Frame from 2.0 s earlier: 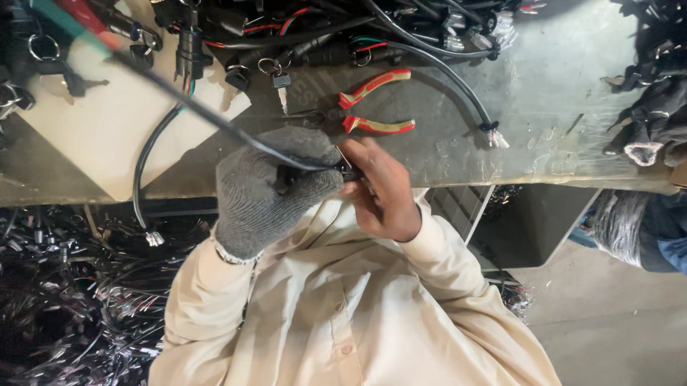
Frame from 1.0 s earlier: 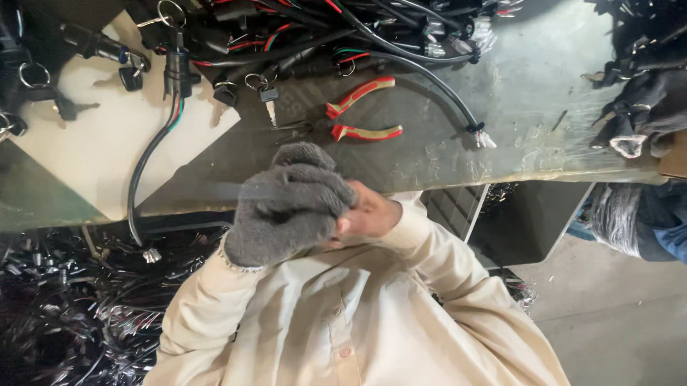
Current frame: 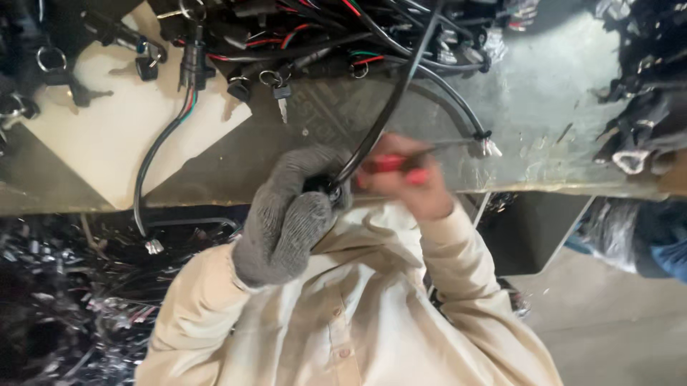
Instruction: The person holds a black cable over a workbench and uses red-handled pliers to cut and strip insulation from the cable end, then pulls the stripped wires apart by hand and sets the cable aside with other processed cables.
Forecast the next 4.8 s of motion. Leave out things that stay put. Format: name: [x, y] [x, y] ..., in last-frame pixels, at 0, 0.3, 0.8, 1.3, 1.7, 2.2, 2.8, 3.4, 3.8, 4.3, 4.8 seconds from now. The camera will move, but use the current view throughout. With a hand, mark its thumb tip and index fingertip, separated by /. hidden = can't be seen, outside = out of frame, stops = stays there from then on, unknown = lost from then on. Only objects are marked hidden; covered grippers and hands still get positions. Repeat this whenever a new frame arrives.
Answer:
red-handled pliers: [403, 164] [355, 174] [351, 178] [349, 183] [341, 166] [352, 139] [366, 130] stops
black cable with key switch: [378, 129] [384, 133] [355, 126] [365, 121] [394, 169] [181, 128] hidden hidden hidden hidden hidden
black cable with key switch: hidden hidden hidden hidden hidden hidden [330, 41] [310, 195] [306, 215] [389, 213] [306, 222]
left hand: [325, 199]/[332, 168] [323, 200]/[324, 161] [322, 188]/[308, 141] [311, 175]/[292, 128] [333, 240]/[348, 173] [198, 149]/[183, 112] [291, 96]/[254, 9] [301, 163]/[314, 140] [226, 167]/[237, 143] [405, 267]/[420, 260] [316, 176]/[344, 171]
right hand: [355, 176]/[357, 147] [326, 168]/[353, 149] [342, 185]/[342, 153] [334, 195]/[357, 171] [312, 186]/[346, 167] [332, 159]/[362, 118] [480, 64]/[480, 60] [335, 303]/[296, 273] [304, 222]/[316, 204] [577, 280]/[465, 289] [626, 66]/outside

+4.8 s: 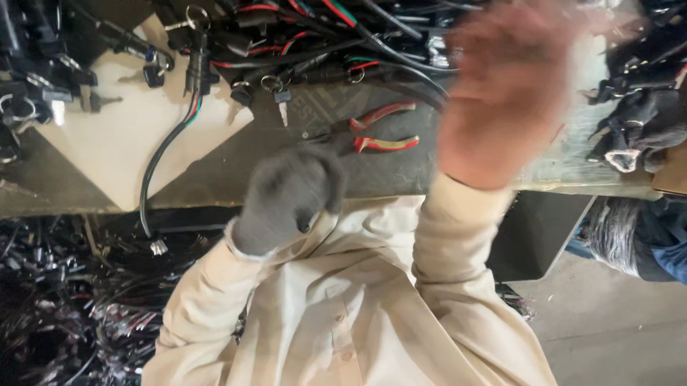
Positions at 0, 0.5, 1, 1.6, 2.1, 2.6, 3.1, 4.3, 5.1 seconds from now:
red-handled pliers: [361, 133] [361, 133] [361, 133] [361, 133] [361, 133] [361, 133] [420, 142] [355, 185] [359, 172]
black cable with key switch: [306, 220] [245, 164] [278, 127] [314, 114] [319, 233] [279, 100] [354, 121] [352, 128] [392, 165]
left hand: [315, 175]/[342, 171] [319, 179]/[307, 153] [333, 187]/[298, 143] [332, 176]/[325, 144] [338, 251]/[346, 223] [310, 169]/[318, 146] [329, 196]/[326, 150] [324, 194]/[308, 152] [339, 230]/[349, 167]
right hand: [601, 61]/outside [349, 180]/[343, 139] [348, 188]/[342, 157] [350, 169]/[340, 153] [350, 244]/[314, 216] [330, 201]/[337, 136] [360, 177]/[371, 152] [355, 191]/[366, 170] [316, 187]/[347, 164]

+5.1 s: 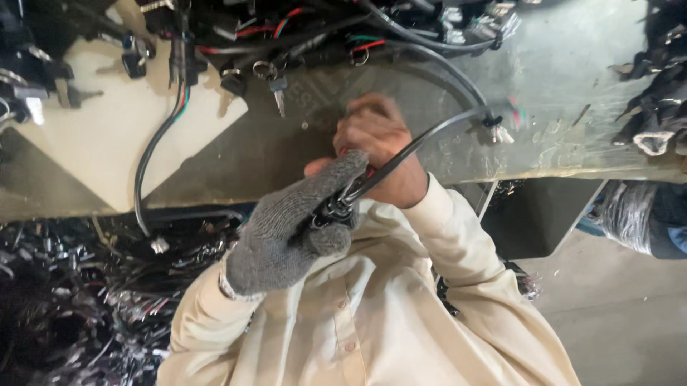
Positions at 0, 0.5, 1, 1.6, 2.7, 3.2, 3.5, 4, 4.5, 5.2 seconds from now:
red-handled pliers: [363, 163] [356, 130] [372, 115] stops
black cable with key switch: [399, 157] [195, 160] hidden hidden hidden hidden hidden hidden hidden hidden
black cable with key switch: hidden hidden hidden [387, 101] [321, 199] [315, 149] [366, 157] [316, 215] [396, 250] [316, 100]
left hand: [342, 226]/[352, 160] [217, 150]/[155, 117] [228, 87]/[155, 22] [317, 100]/[282, 65] [281, 178]/[264, 122] [252, 163]/[224, 127] [316, 199]/[301, 167] [327, 184]/[306, 136] [440, 251]/[439, 210] [323, 178]/[341, 163]
right hand: [317, 179]/[350, 154] [327, 165]/[357, 103] outside [474, 72]/[470, 69] [374, 216]/[369, 201] [388, 144]/[383, 133] [396, 106]/[382, 92] [351, 252]/[346, 228] [437, 275]/[382, 217] [347, 160]/[340, 155]

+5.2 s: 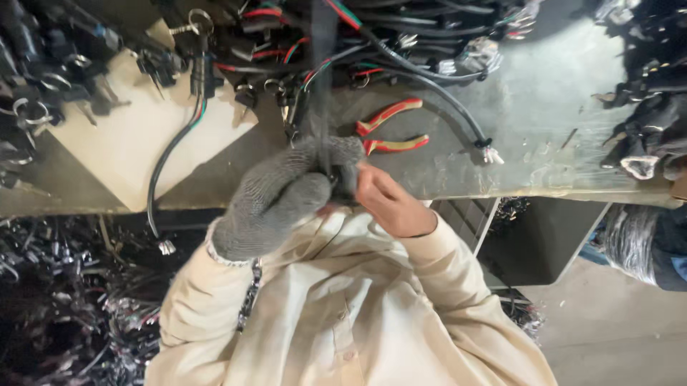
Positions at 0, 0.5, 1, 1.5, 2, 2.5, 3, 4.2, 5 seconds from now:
red-handled pliers: [371, 135] [371, 135] [371, 135] [371, 135] [371, 135] [371, 135] [375, 145] [348, 182] [347, 174]
black cable with key switch: [321, 118] [248, 186] [236, 195] [274, 118] [253, 148] [273, 119] [336, 116] [343, 131] [352, 117]
left hand: [323, 186]/[341, 175] [338, 190]/[320, 163] [346, 182]/[335, 165] [336, 183]/[332, 150] [349, 199]/[356, 167] [348, 185]/[353, 166] [310, 177]/[318, 160] [317, 190]/[302, 142] [319, 189]/[302, 137]
right hand: [348, 175]/[342, 170] [358, 187]/[356, 154] [348, 186]/[344, 154] [353, 183]/[342, 160] [345, 192]/[337, 188] [355, 177]/[348, 155] [368, 169]/[392, 134] [340, 189]/[353, 159] [340, 185]/[357, 166]

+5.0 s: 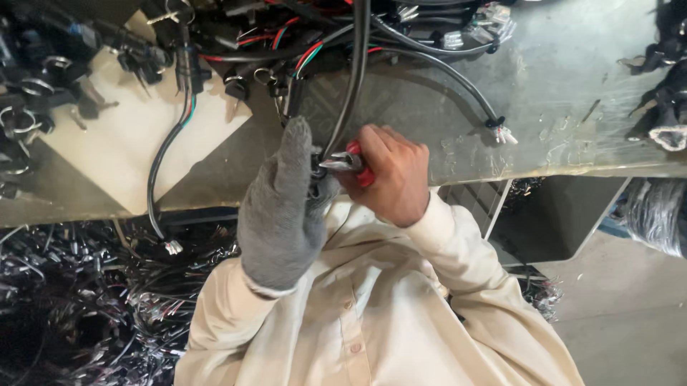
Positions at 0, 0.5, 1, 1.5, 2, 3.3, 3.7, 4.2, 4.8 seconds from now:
red-handled pliers: [349, 163] [343, 140] [362, 116] stops
black cable with key switch: [350, 102] [272, 148] hidden hidden hidden hidden hidden hidden hidden
black cable with key switch: hidden hidden hidden [409, 120] [307, 209] [329, 174] [267, 189] [239, 147] [266, 101]
left hand: [319, 181]/[296, 128] [291, 178]/[258, 100] [255, 92]/[203, 18] [363, 190]/[366, 160] [211, 165]/[281, 104] [313, 177]/[323, 149] [326, 183]/[306, 157] [339, 182]/[318, 160] [339, 165]/[335, 133]
right hand: [343, 174]/[359, 153] [332, 151]/[350, 114] outside [390, 118]/[385, 101] [324, 218]/[324, 189] [353, 187]/[333, 157] [343, 182]/[337, 127] [357, 183]/[340, 144] [351, 168]/[340, 153]

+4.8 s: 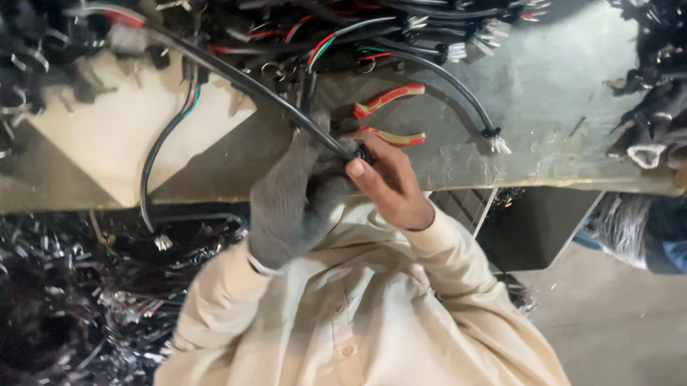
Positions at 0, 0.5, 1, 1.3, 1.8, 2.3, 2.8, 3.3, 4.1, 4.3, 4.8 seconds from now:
red-handled pliers: [368, 119] [368, 119] [368, 119] [363, 122] [434, 131] [392, 162] [433, 158] [442, 119] [385, 167] [371, 185] [365, 175]
black cable with key switch: [274, 99] [269, 112] [323, 93] [275, 93] [379, 117] [365, 109] [404, 115] [394, 92] [428, 159] [418, 180] [382, 124]
black cable with key switch: [316, 54] [316, 54] [316, 54] [316, 54] [353, 53] [331, 60] [327, 110] [331, 81] [302, 99] stops
left hand: [343, 165]/[341, 134] [349, 198]/[352, 162] [342, 178]/[347, 156] [294, 160]/[308, 130] [314, 186]/[329, 161] [306, 193]/[325, 172] [358, 150]/[355, 130] [339, 119]/[342, 99] [337, 206]/[345, 165] [348, 218]/[346, 164] [353, 207]/[332, 136]
right hand: [352, 169]/[340, 154] [348, 188]/[341, 168] [351, 185]/[351, 146] [333, 180]/[363, 106] [412, 153]/[389, 139] [403, 151]/[399, 117] [456, 153]/[457, 137] [468, 104]/[475, 99] [375, 155]/[375, 127] [346, 177]/[380, 164] [357, 169]/[359, 150]

